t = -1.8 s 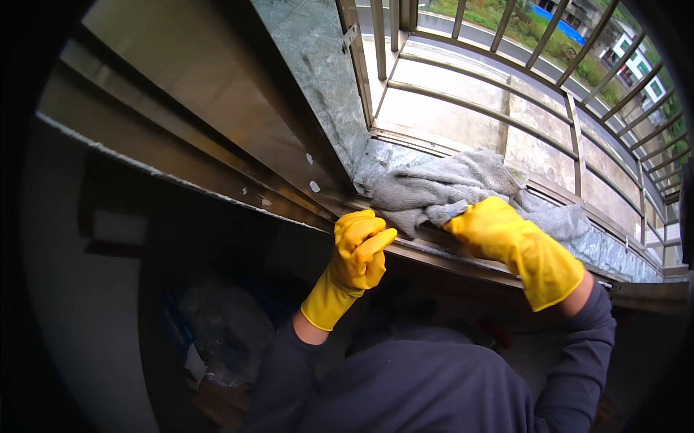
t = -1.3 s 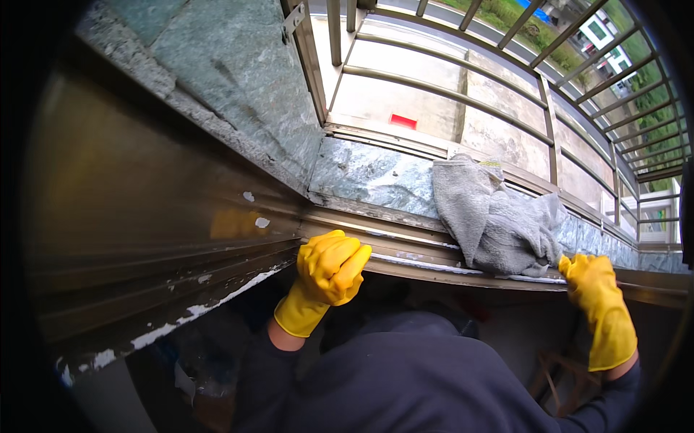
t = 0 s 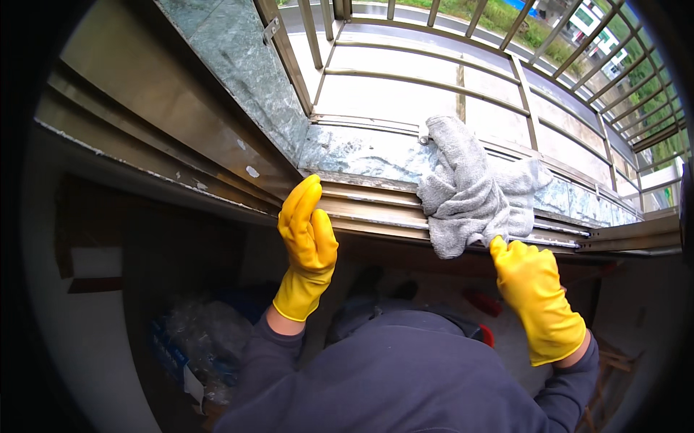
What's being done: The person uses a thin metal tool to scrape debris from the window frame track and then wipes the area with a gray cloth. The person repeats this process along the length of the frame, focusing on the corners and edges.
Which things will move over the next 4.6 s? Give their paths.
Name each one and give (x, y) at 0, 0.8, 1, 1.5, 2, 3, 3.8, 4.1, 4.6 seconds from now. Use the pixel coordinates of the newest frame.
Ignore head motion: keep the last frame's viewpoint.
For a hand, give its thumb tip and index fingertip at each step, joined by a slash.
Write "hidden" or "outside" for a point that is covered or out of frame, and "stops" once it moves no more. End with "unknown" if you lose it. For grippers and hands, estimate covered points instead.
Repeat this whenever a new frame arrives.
gray cloth: (472, 193) (409, 173) (427, 120) (486, 205) (409, 198) (413, 197) (403, 187) (395, 189) (387, 178)
left hand: (315, 210)/(316, 184) (349, 217)/(361, 196) (410, 273)/(437, 265) (340, 247)/(353, 235) (333, 244)/(341, 231) (310, 255)/(320, 241) (318, 240)/(327, 228) (318, 244)/(329, 235) (318, 249)/(330, 239)
right hand: (504, 262)/(502, 246) (356, 211)/(362, 214) (489, 163)/(466, 163) (479, 246)/(463, 221) (356, 239)/(356, 220) (357, 232)/(344, 218) (386, 231)/(367, 207) (375, 239)/(365, 217) (393, 234)/(361, 211)

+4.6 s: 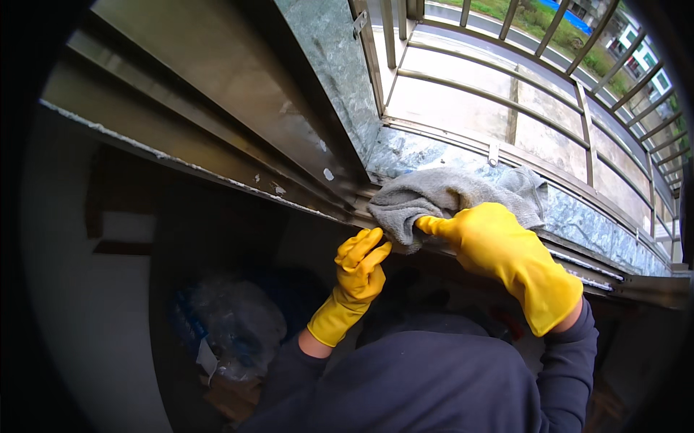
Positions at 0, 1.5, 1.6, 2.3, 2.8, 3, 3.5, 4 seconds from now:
gray cloth: (455, 195) (538, 243) (558, 246) (501, 218) (567, 252) (589, 286) (584, 267) (591, 270)
thin reddish-brown rod tool: hidden hidden hidden hidden (611, 298) (607, 315) (594, 322) hidden
left hand: (373, 253)/(388, 246) (356, 241)/(363, 242) (353, 242)/(359, 244) (369, 247)/(375, 232) (546, 254)/(577, 233) (583, 283)/(616, 269) (631, 245)/(626, 233) (580, 258)/(598, 256)
right hand: (452, 252)/(424, 223) (606, 296)/(590, 288) (622, 299)/(611, 291) (489, 289)/(465, 265) (603, 318)/(612, 304) (601, 331)/(612, 319) (579, 356)/(597, 333) (597, 321)/(600, 310)

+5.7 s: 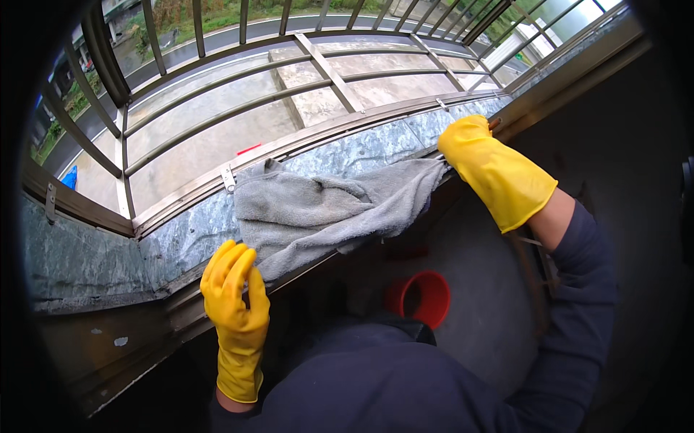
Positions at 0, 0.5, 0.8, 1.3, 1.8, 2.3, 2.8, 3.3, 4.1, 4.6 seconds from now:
gray cloth: (325, 211) (313, 215) (326, 231) (334, 224) (331, 222) (270, 259) (285, 121) (260, 171) (432, 160) (415, 140)
thin reddish-brown rod tool: (493, 126) (463, 251) (469, 179) (479, 149) (420, 123) (340, 211) hidden hidden (523, 173) (399, 153)
left hand: (258, 269)/(256, 249) (255, 277)/(257, 264) (262, 276)/(255, 254) (270, 279)/(251, 251) (292, 284)/(254, 244) (274, 282)/(230, 241) (284, 235)/(229, 163) (66, 208)/(62, 175) (204, 275)/(192, 275) (339, 231)/(334, 208)
right hand: (461, 160)/(459, 150) (401, 222)/(407, 215) (465, 195)/(461, 183) (473, 157)/(472, 156) (422, 138)/(407, 145) (285, 245)/(264, 238) (389, 100)/(373, 83) (435, 118)/(427, 100) (537, 176)/(533, 166) (398, 157)/(411, 146)

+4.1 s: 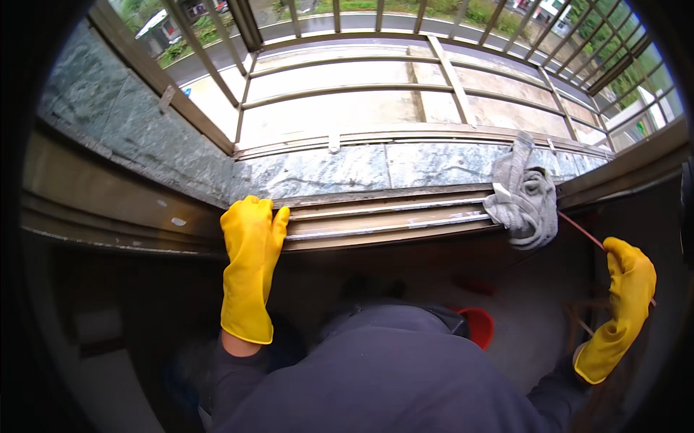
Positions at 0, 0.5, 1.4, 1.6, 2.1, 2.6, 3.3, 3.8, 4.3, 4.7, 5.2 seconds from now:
gray cloth: (523, 197) (517, 175) (571, 300) (551, 291) (435, 244) (345, 249) (348, 221) (342, 220) (289, 229) (342, 140) (319, 192)
thin reddish-brown rod tool: (599, 244) (498, 181) hidden (658, 337) (595, 241) (461, 259) (452, 213) (468, 204) (319, 211) (329, 207) (344, 203)
left hand: (281, 212)/(270, 207) (414, 225)/(419, 203) (486, 274)/(492, 267) (454, 260)/(469, 248) (295, 277)/(312, 257) (243, 260)/(226, 244) (275, 227)/(269, 208) (282, 229)/(272, 210) (268, 230)/(269, 202) (344, 169)/(357, 154) (305, 236)/(290, 216)
right hand: (610, 252)/(610, 240) (495, 185)/(511, 179) (666, 305)/(667, 292) (651, 302)/(651, 291) (572, 222)/(574, 215) (464, 241)/(469, 236) (489, 223)/(472, 208) (482, 213)/(459, 203) (347, 218)/(325, 210) (418, 144)/(409, 128) (378, 204)/(349, 196)

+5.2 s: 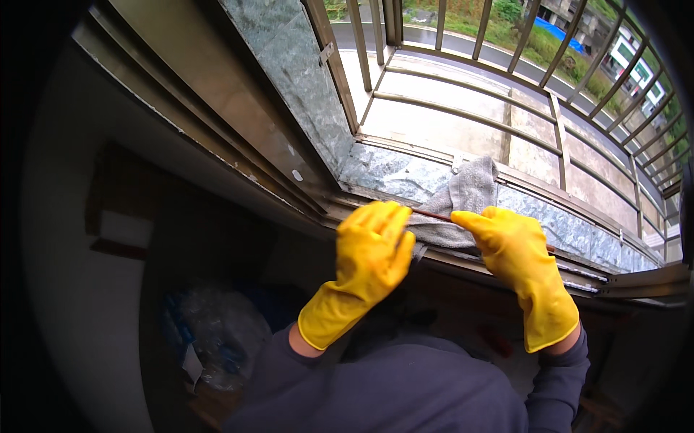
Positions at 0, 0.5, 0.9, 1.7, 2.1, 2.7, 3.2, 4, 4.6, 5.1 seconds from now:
thin reddish-brown rod tool: (455, 222) (424, 225) (413, 222) (413, 225) (442, 216) (409, 228) (451, 220) (448, 173) (397, 207) (430, 190)
left hand: (413, 238)/(408, 215) (368, 217)/(356, 202) (370, 208)/(380, 189) (361, 208)/(371, 188) (346, 212)/(350, 177) (358, 205)/(368, 182) (339, 210)/(347, 173) (330, 218)/(325, 178) (340, 237)/(331, 210) (339, 239)/(337, 222)
right hand: (483, 235)/(463, 218) (436, 241)/(432, 222) (425, 238)/(417, 217) (424, 240)/(420, 221) (468, 231)/(450, 211) (409, 240)/(410, 226) (479, 233)/(461, 212) (470, 204)/(457, 178) (401, 220)/(390, 204) (430, 206)/(422, 199)

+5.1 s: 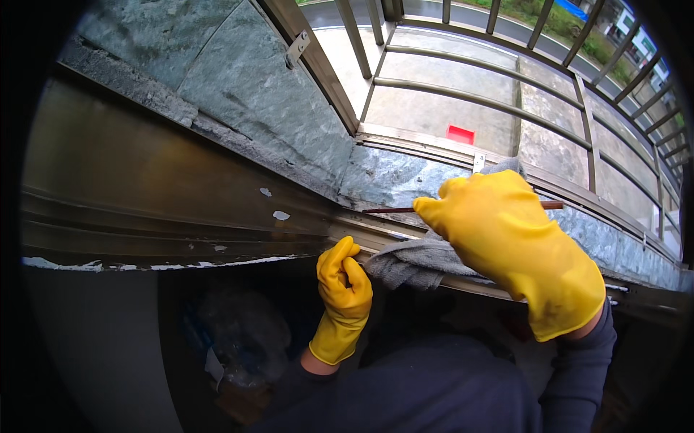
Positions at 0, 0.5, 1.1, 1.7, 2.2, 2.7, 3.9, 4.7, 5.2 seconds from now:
gray cloth: (428, 258) (428, 258) (572, 296) (478, 265) (631, 361) (563, 278) (483, 230) (467, 262) (428, 258)
thin reddish-brown rod tool: (450, 208) (487, 171) (684, 233) (531, 163) (638, 216) (673, 245) (368, 217) (510, 258) (426, 228)
left hand: (346, 258)/(343, 241) (371, 261)/(366, 242) (443, 335)/(443, 325) (482, 217)/(476, 186) (639, 325)/(668, 261) (514, 302)/(527, 259) (350, 276)/(343, 260) (388, 230)/(376, 228) (379, 224)/(381, 207)
right hand: (450, 228)/(440, 218) (503, 212)/(498, 171) (661, 244)/(668, 226) (517, 246)/(523, 172) (499, 307)/(501, 296) (659, 243)/(658, 240) (380, 231)/(403, 225) (552, 277)/(521, 252) (451, 247)/(442, 233)

